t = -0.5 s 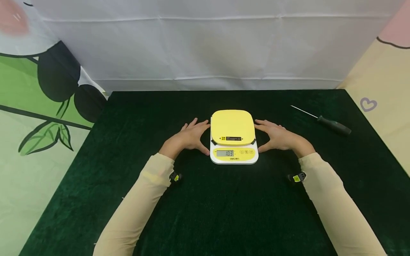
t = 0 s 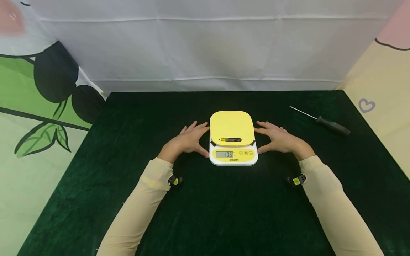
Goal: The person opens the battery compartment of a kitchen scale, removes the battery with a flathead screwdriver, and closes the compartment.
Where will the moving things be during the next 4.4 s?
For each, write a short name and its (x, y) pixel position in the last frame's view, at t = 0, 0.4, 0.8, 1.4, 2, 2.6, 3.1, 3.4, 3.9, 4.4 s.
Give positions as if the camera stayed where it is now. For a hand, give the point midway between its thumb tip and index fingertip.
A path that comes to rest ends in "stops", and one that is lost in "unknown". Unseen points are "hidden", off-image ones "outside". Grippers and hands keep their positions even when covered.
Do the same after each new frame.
yellow and white kitchen scale: (233, 138) (234, 137) (235, 134) (237, 130) (238, 118) (237, 116) (237, 112) stops

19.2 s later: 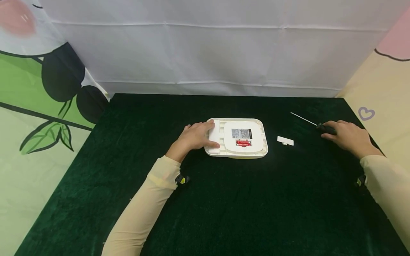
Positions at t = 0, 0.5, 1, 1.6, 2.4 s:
dark-handled screwdriver: (322, 127) (321, 127) (311, 122) (290, 119) (281, 121)
right hand: (315, 130) (315, 129) (307, 122) (289, 119) (279, 119)

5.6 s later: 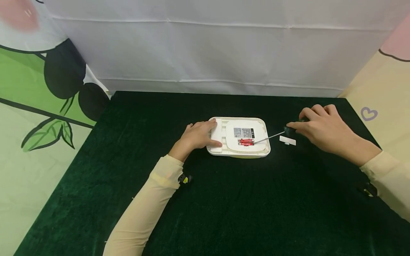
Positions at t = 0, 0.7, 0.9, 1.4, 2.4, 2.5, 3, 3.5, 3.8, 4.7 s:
dark-handled screwdriver: (289, 130) (282, 124) (287, 129) (290, 137) (287, 128) (286, 127) (287, 127) (288, 140) (288, 141) (302, 135)
right hand: (287, 129) (281, 121) (285, 127) (286, 136) (286, 127) (285, 126) (284, 126) (285, 140) (285, 141) (300, 137)

